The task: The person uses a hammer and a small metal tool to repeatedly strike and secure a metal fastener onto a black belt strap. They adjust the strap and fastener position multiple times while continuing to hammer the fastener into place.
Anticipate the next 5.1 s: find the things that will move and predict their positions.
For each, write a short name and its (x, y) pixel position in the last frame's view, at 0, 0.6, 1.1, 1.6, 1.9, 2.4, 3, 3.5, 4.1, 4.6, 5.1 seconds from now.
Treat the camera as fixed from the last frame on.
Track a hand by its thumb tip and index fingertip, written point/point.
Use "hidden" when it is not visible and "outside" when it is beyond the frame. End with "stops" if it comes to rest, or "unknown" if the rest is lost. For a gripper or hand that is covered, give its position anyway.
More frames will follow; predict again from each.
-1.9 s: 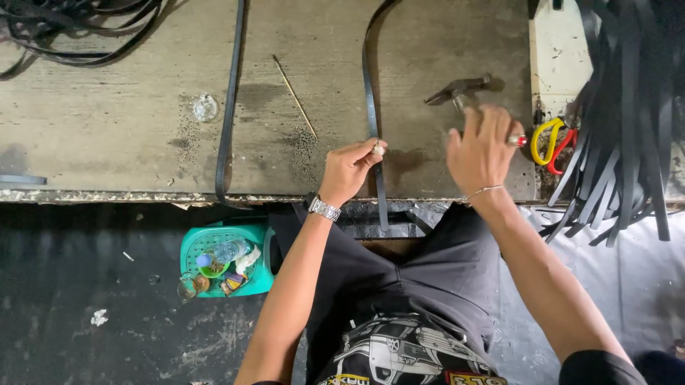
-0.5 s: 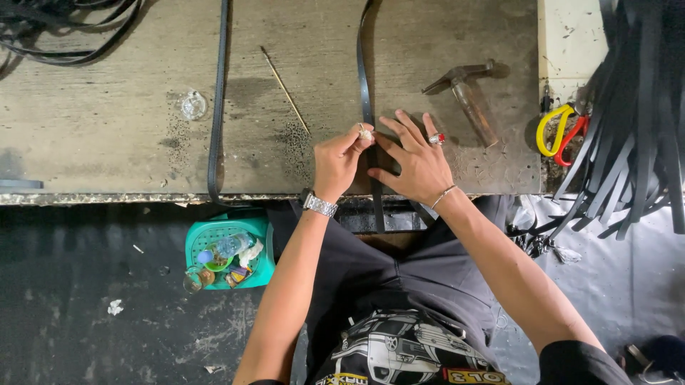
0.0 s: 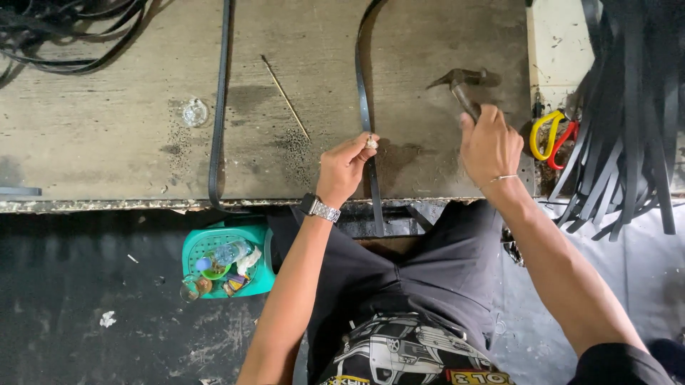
claw hammer with wooden handle: (467, 103) (410, 130) (458, 94) (468, 99) (468, 99) (468, 99) (469, 91) (421, 116) (465, 92) (469, 96) (469, 96)
small metal punch with white wrap: (371, 143) (373, 144) (371, 144) (339, 132) (352, 133) (357, 133) (367, 138) (369, 140) (367, 139) (329, 128) (354, 135)
left hand: (376, 147)/(378, 137) (377, 151)/(376, 137) (377, 149)/(377, 136) (339, 134)/(342, 124) (352, 135)/(352, 122) (361, 136)/(359, 123) (372, 143)/(371, 130) (374, 146)/(371, 133) (371, 144)/(371, 132) (329, 130)/(330, 117) (355, 139)/(354, 125)
right hand: (462, 119)/(482, 114) (423, 156)/(437, 155) (464, 122)/(470, 104) (367, 176)/(370, 140) (366, 179)/(369, 140) (366, 179)/(368, 140) (464, 108)/(484, 102) (425, 141)/(440, 138) (461, 110)/(479, 95) (369, 167)/(368, 135) (367, 177)/(369, 143)

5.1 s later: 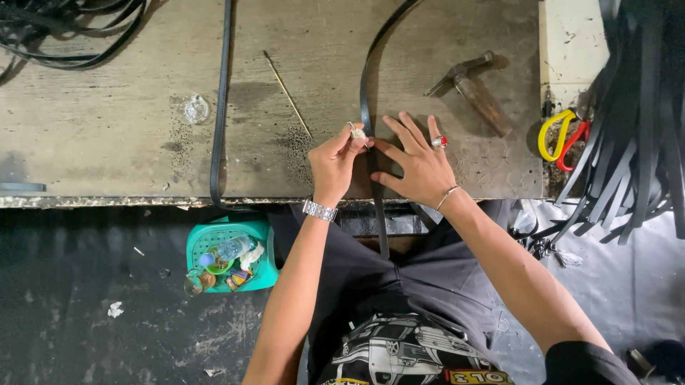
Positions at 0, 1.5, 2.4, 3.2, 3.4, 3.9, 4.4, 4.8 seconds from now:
claw hammer with wooden handle: (475, 94) (413, 126) (462, 94) (458, 96) (458, 96) (458, 96) (418, 110) (394, 139)
small metal punch with white wrap: (358, 134) (373, 141) (371, 141) (357, 132) (358, 132) (365, 137) (371, 139) (373, 140)
left hand: (359, 138)/(358, 124) (376, 148)/(374, 134) (377, 145)/(376, 132) (362, 136)/(359, 121) (361, 136)/(359, 122) (371, 142)/(368, 128) (375, 146)/(373, 131) (376, 147)/(373, 132)
right hand: (371, 177)/(373, 143) (428, 154)/(448, 159) (465, 114)/(481, 98) (369, 178)/(373, 142) (369, 177)/(374, 143) (416, 131)/(431, 103) (429, 134)/(440, 134) (405, 157)/(428, 153)

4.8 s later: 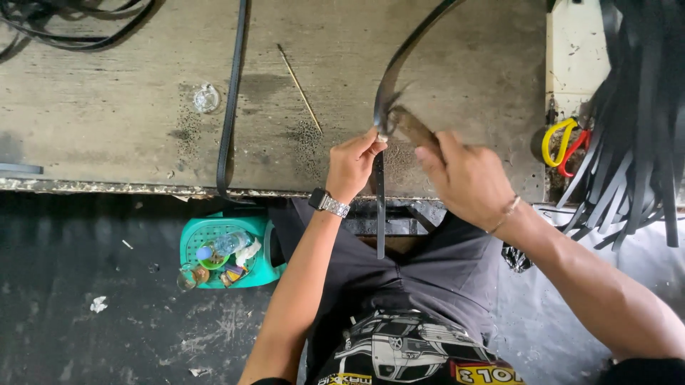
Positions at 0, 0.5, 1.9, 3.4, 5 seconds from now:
claw hammer with wooden handle: (415, 130) (487, 91) (494, 97) (449, 106) (476, 96)
small metal punch with white wrap: (382, 137) (380, 135) (368, 126) (378, 135) (379, 137)
left hand: (385, 144)/(383, 129) (386, 140)/(386, 126) (371, 130)/(369, 116) (383, 141)/(381, 129) (216, 364)/(231, 289)
right hand: (418, 152)/(439, 151) (485, 114)/(502, 96) (377, 170)/(381, 140) (445, 127)/(459, 119) (372, 162)/(381, 121)

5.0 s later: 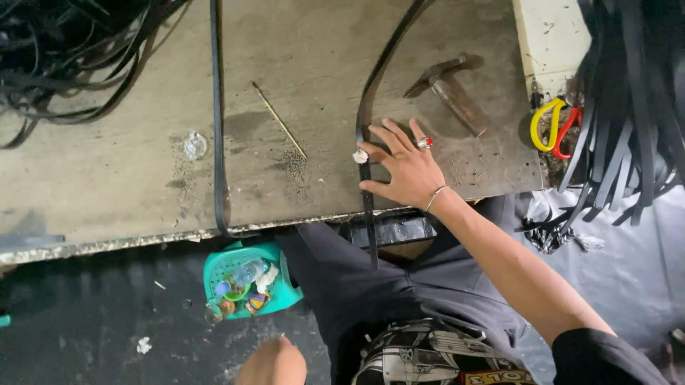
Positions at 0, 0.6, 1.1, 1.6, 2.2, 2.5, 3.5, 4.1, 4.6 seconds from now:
small metal punch with white wrap: (361, 156) (361, 156) (361, 156) (361, 156) (364, 160) (322, 137) (340, 143) (345, 146) (347, 148)
right hand: (359, 178)/(361, 137) (360, 184)/(359, 144) (360, 186)/(361, 146) (362, 185)/(362, 145) (363, 195)/(365, 158) (363, 194)/(361, 147) stops

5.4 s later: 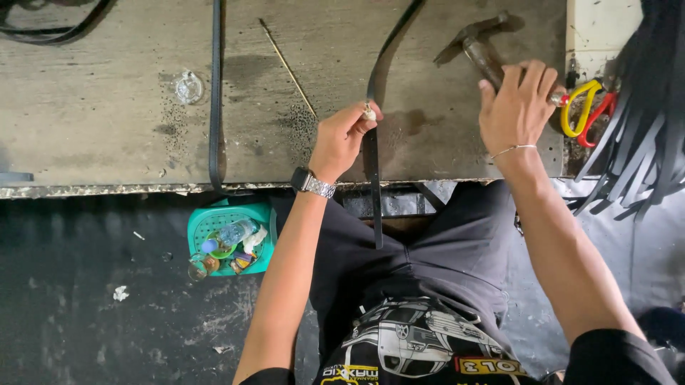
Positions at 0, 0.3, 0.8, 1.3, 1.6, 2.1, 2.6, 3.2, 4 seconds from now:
claw hammer with wooden handle: (484, 62) (471, 81) (451, 115) (490, 70) (483, 68) stops
small metal punch with white wrap: (368, 113) (373, 116) (377, 116) (374, 113) (372, 114) (337, 98) (346, 99) (357, 104) (362, 106)
left hand: (370, 116)/(375, 122) (381, 121)/(382, 115) (385, 124)/(383, 111) (383, 121)/(383, 109) (382, 119)/(381, 107) (335, 100)/(340, 90) (348, 102)/(350, 90) (364, 110)/(360, 96) (371, 112)/(368, 98)
right hand: (481, 82)/(506, 75) (470, 97)/(488, 100) (452, 139)/(470, 134) (486, 87)/(511, 81) (442, 99)/(453, 71) (368, 147)/(382, 98) (368, 154)/(373, 113) stops

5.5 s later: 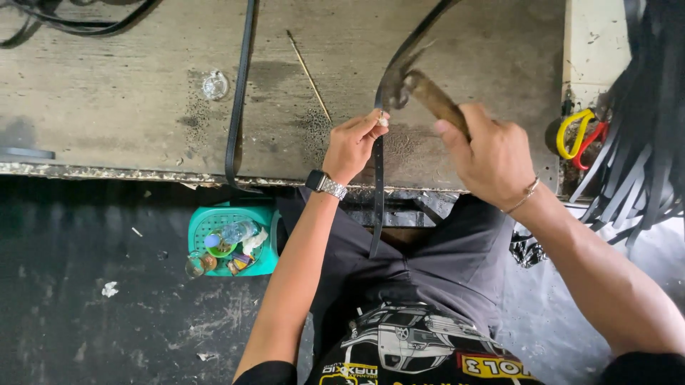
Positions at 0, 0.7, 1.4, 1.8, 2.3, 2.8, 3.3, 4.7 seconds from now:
claw hammer with wooden handle: (435, 99) (503, 80) (503, 80) (503, 80) (503, 80) (503, 80) (422, 92) (478, 79)
small metal punch with white wrap: (383, 120) (377, 120) (354, 107) (356, 107) (358, 108) (365, 112) (368, 115) (329, 106)
black belt strap: (379, 103) (379, 103) (365, 107) (366, 105) (366, 98) (366, 98) (366, 98) (367, 112)
left hand: (385, 127)/(383, 113) (381, 125)/(379, 112) (355, 108)/(355, 98) (358, 109)/(357, 98) (359, 110)/(357, 97) (368, 119)/(367, 103) (372, 121)/(371, 108) (325, 105)/(336, 99)
right hand: (439, 123)/(462, 123) (374, 148)/(382, 117) (370, 163)/(371, 125) (370, 164)/(371, 127) (371, 163)/(373, 128) (480, 97)/(513, 83) (427, 115)/(442, 109) (357, 160)/(374, 116)

